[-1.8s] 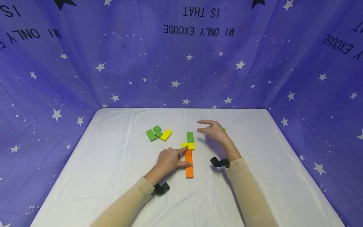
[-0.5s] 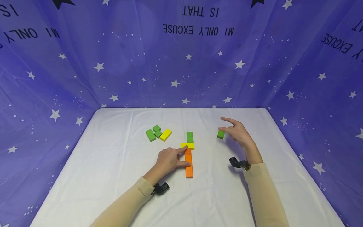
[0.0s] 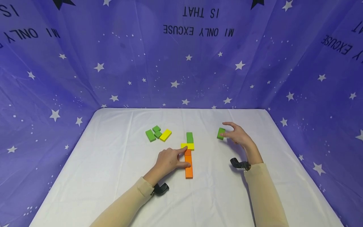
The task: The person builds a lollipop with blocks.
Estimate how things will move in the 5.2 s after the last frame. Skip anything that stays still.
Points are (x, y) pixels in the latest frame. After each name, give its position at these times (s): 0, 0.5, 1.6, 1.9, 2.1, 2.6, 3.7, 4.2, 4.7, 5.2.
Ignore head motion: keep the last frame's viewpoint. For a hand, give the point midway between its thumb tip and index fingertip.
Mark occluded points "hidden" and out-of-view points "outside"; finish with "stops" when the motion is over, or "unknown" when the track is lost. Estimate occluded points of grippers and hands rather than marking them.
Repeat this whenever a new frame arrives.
long green block: (221, 134) (221, 134) (221, 132) (219, 131) (217, 130) (210, 132) (200, 136) (198, 138) stops
right hand: (221, 129) (222, 133) (222, 133) (221, 132) (219, 131) (212, 132) (200, 137) (199, 138) stops

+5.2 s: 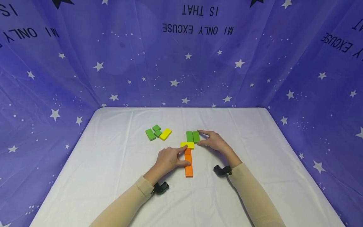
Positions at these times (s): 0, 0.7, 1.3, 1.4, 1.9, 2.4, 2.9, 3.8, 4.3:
right hand: (197, 137) (196, 137) (197, 137) (197, 136) (195, 138) (190, 146) (188, 151) stops

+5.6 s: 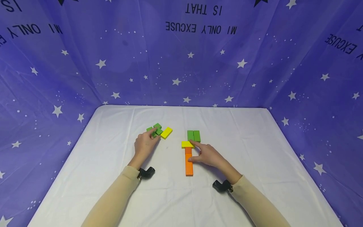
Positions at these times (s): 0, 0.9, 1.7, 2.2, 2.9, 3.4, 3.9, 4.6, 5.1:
small green square block: (159, 132) (159, 132) (164, 129) (178, 131) (184, 137) stops
left hand: (157, 132) (156, 133) (160, 131) (175, 132) (181, 137) (181, 137) (180, 138) (180, 138) (177, 128)

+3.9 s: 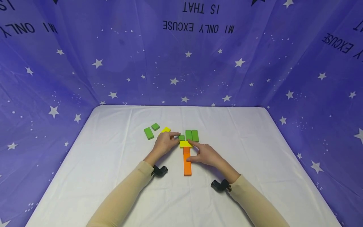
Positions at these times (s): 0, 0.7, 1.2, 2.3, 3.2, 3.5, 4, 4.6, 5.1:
small green square block: (155, 127) (155, 127) (155, 127) (155, 127) (156, 127) (155, 127) (157, 124) (170, 125) (179, 130)
left hand: (178, 138) (178, 138) (175, 128) (157, 124) (152, 127) (151, 127) (154, 125) (168, 126) (176, 130)

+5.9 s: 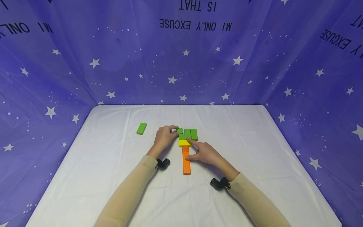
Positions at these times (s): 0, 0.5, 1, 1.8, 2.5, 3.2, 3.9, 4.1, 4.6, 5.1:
left hand: (178, 131) (178, 130) (179, 131) (165, 119) (151, 121) (140, 126) (140, 130) (140, 130) (139, 130) (142, 127)

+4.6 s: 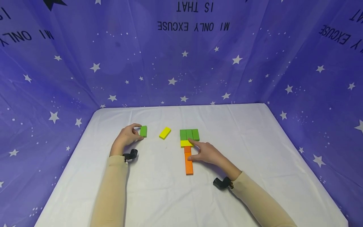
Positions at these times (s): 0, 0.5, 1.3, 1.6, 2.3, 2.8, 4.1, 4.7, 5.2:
long green block: (143, 131) (146, 128) (159, 124) (165, 126) (175, 132) (176, 135) stops
left hand: (140, 132) (143, 129) (157, 125) (163, 127) (172, 133) (174, 136) (173, 134) (161, 131) (160, 134)

